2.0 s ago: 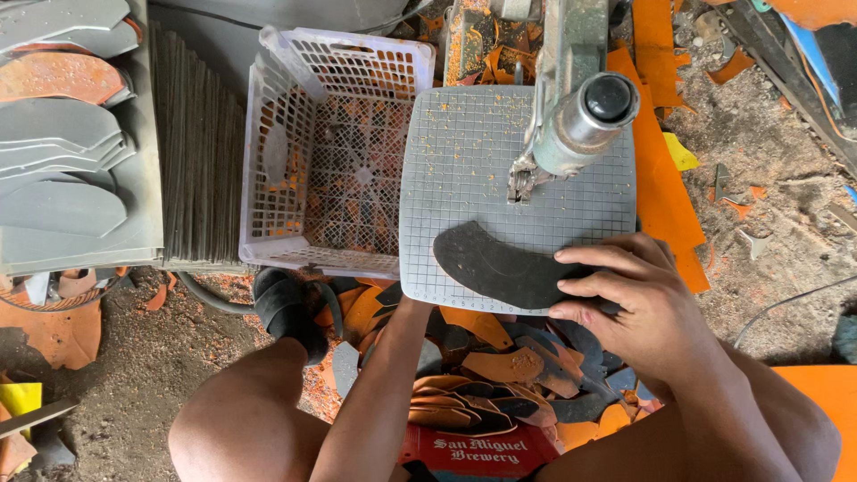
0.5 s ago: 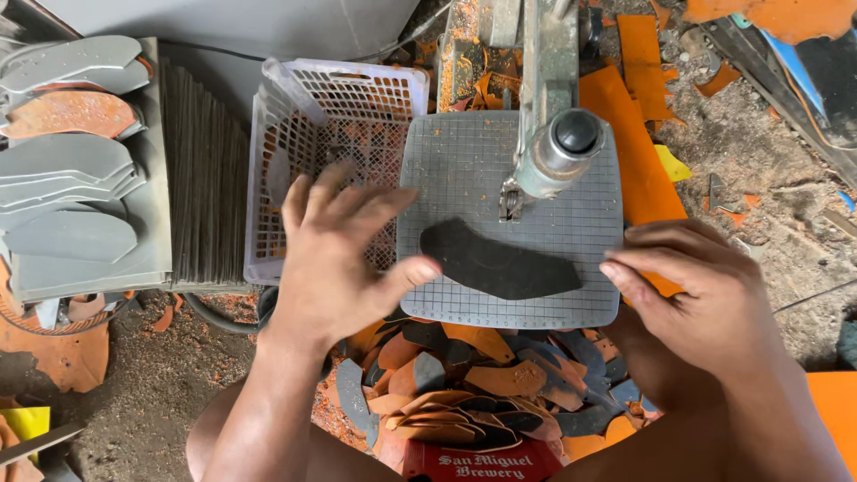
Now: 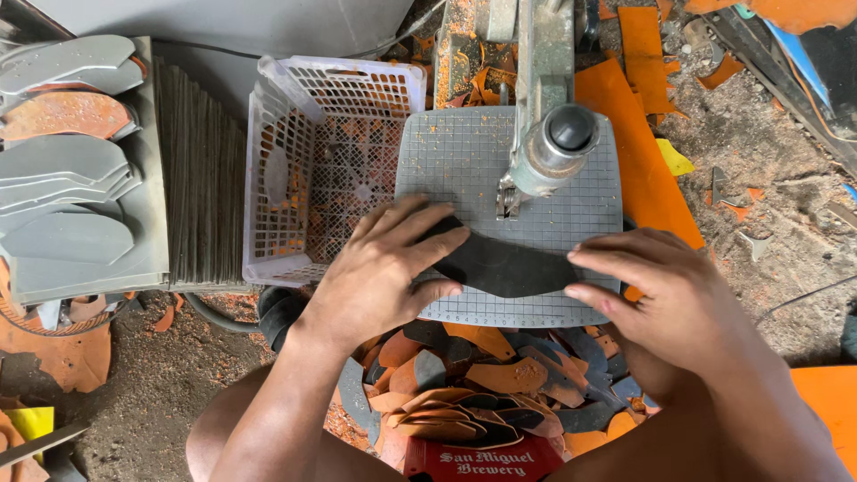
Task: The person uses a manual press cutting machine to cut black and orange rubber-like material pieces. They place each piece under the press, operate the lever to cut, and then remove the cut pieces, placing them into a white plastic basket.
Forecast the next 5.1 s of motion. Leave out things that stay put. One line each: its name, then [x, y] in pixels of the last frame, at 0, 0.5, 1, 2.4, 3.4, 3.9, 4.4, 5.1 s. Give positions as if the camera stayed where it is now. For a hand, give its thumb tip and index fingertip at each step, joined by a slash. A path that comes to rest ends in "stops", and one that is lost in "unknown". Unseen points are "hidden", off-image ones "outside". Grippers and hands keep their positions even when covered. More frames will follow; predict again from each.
black curved rubber piece: [498, 265] [501, 267] [500, 267] [498, 252] [500, 242] stops
left hand: [454, 294]/[461, 229] [457, 293]/[461, 246] [456, 294]/[460, 246] [433, 248]/[413, 193] [460, 266]/[456, 223] [460, 261]/[456, 219] [461, 259]/[457, 217] [460, 263]/[454, 223]
right hand: [574, 297]/[575, 257] [559, 307]/[556, 280] [557, 304]/[553, 278] [549, 284]/[553, 270] [550, 271]/[541, 254] [542, 271]/[543, 251] [542, 268]/[542, 248] [551, 264]/[537, 252]

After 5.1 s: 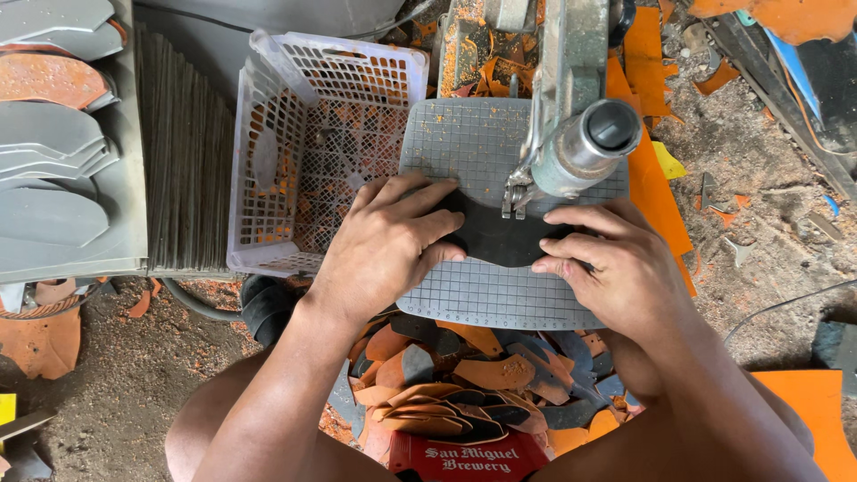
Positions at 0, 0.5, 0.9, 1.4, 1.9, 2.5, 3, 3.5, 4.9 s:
left hand: [460, 261]/[455, 219] [461, 258]/[455, 219] [462, 257]/[456, 218] [462, 256]/[457, 216] [465, 257]/[456, 217] [476, 261]/[459, 226] [490, 265]/[468, 238] [494, 277]/[472, 239] [502, 290]/[485, 258]
right hand: [552, 264]/[538, 252] [551, 263]/[541, 248] [548, 264]/[541, 249] [551, 262]/[541, 247] [561, 253]/[543, 246] [566, 236]/[555, 222] [566, 212]/[562, 198] [557, 217]/[563, 184] [536, 226]/[537, 203]

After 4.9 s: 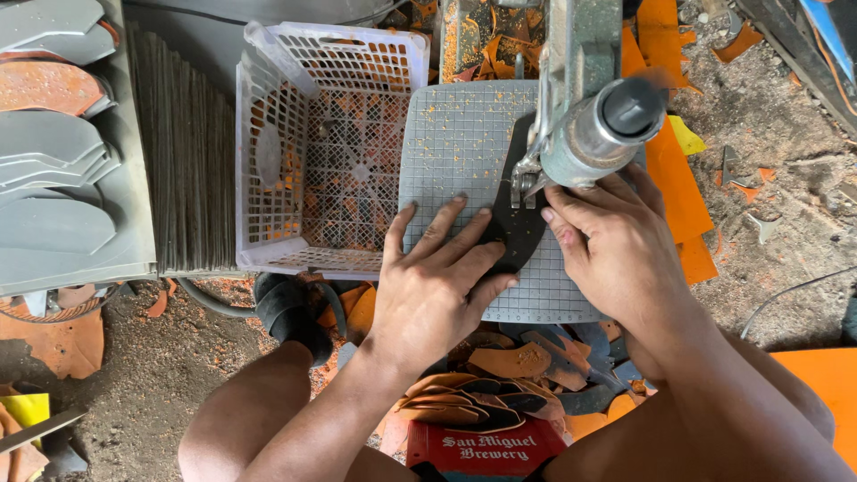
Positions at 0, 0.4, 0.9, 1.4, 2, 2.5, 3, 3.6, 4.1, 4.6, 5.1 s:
black curved rubber piece: [518, 214] [519, 204] [517, 188] [512, 177] [510, 174] [509, 172] [505, 166] [501, 161] [499, 158] [493, 157] [488, 151]
left hand: [515, 283]/[496, 251] [526, 278]/[504, 247] [539, 273]/[510, 241] [521, 314]/[488, 219] [492, 268]/[496, 212] [490, 259]/[496, 206] [492, 253]/[497, 200] [332, 239]/[317, 199] [481, 243]/[495, 199] [480, 243]/[493, 194] [480, 236]/[493, 187]
right hand: [548, 215]/[548, 190] [556, 211]/[544, 185] [558, 199]/[547, 186] [528, 238]/[548, 212] [514, 273]/[544, 228] [525, 265]/[549, 216] [529, 255]/[549, 205] [542, 256]/[553, 223] [559, 247]/[555, 214] [561, 236]/[554, 203] [563, 221]/[555, 192]

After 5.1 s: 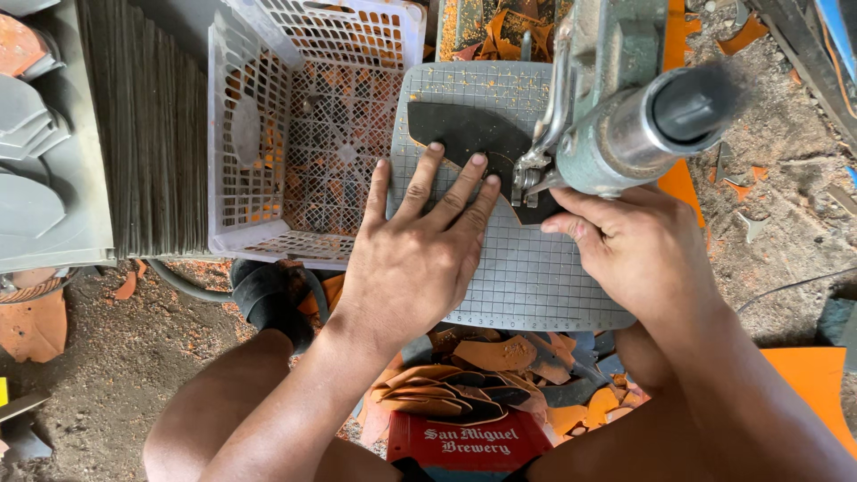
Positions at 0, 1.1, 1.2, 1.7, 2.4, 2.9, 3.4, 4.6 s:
black curved rubber piece: [487, 142] [483, 131] [481, 131] [476, 129] [437, 89] [319, 191] stops
black crescent rubber offcut: hidden hidden hidden hidden [474, 155] [474, 155] [469, 130] hidden
left hand: [474, 235]/[490, 182] [476, 225]/[490, 168] [476, 222]/[490, 167] [476, 216]/[488, 159] [380, 108]/[351, 93] [258, 231]/[226, 215] [456, 156]/[413, 119] [469, 290]/[469, 247]
right hand: [563, 221]/[556, 190] [560, 204]/[552, 195] [562, 201]/[554, 192] [569, 188]/[554, 183] [689, 127]/[704, 96] [417, 317]/[446, 277] [473, 371]/[472, 357] [602, 299]/[596, 255]

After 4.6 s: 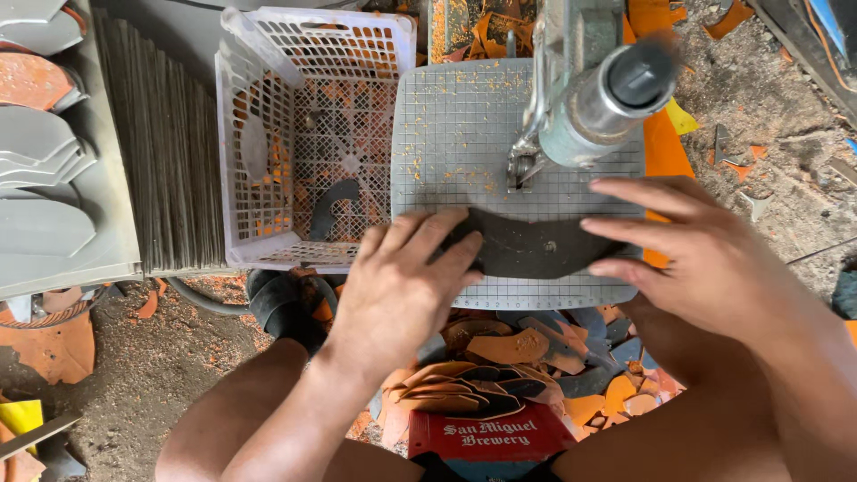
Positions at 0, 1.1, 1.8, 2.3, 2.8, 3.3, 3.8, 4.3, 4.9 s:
black curved rubber piece: [533, 248] [509, 213] [515, 209] [519, 208] [525, 206] [515, 208] [512, 205] [517, 200] [516, 196]
left hand: [474, 275]/[471, 234] [473, 227]/[450, 171] [492, 240]/[453, 200] [512, 240]/[467, 221] [522, 234]/[481, 221] [461, 264]/[465, 217] [465, 261]/[464, 223] [481, 265]/[470, 229] [514, 269]/[488, 240]
right hand: [604, 276]/[594, 233] [552, 255]/[551, 224] [588, 220]/[576, 196] [597, 191]/[589, 179] [578, 169]/[597, 130] [558, 226]/[571, 197] [542, 233]/[559, 201] [542, 217]/[558, 185] [551, 205]/[552, 177]

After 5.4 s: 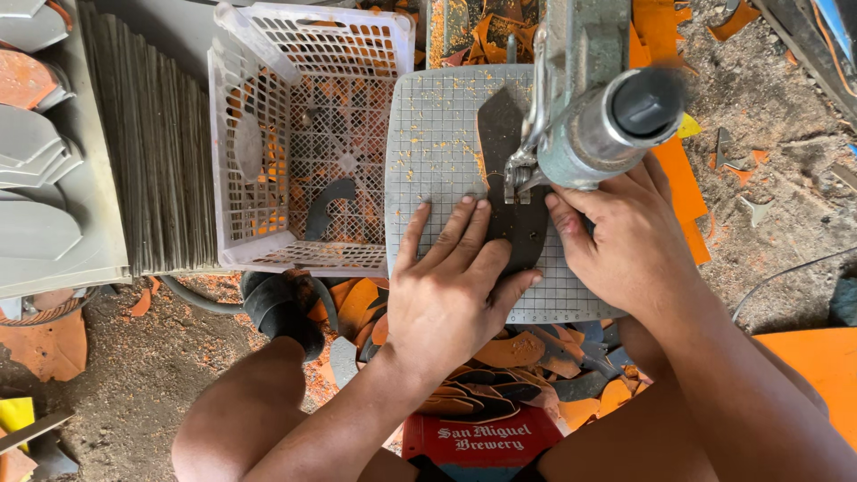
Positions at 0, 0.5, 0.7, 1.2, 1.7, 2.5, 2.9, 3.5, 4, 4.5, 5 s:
black curved rubber piece: [513, 194] [509, 183] [509, 180] [505, 178] [501, 170] [500, 163] [497, 159] [490, 152] [484, 148] [481, 144] [475, 137]
left hand: [535, 274]/[499, 252] [546, 267]/[502, 251] [546, 266]/[504, 241] [490, 264]/[492, 199] [488, 255]/[490, 196] [491, 249]/[491, 192] [493, 251]/[491, 190] [493, 244]/[490, 187] [493, 241]/[488, 186] [491, 235]/[486, 179] [492, 221]/[484, 168]
right hand: [553, 206]/[549, 182] [554, 196]/[552, 172] [551, 247]/[553, 218] [521, 276]/[547, 235] [527, 270]/[543, 232] [526, 253]/[543, 220] [532, 245]/[548, 212] [538, 235]/[548, 201] [541, 225]/[546, 195] [544, 212]/[549, 187] [536, 203]/[549, 182]

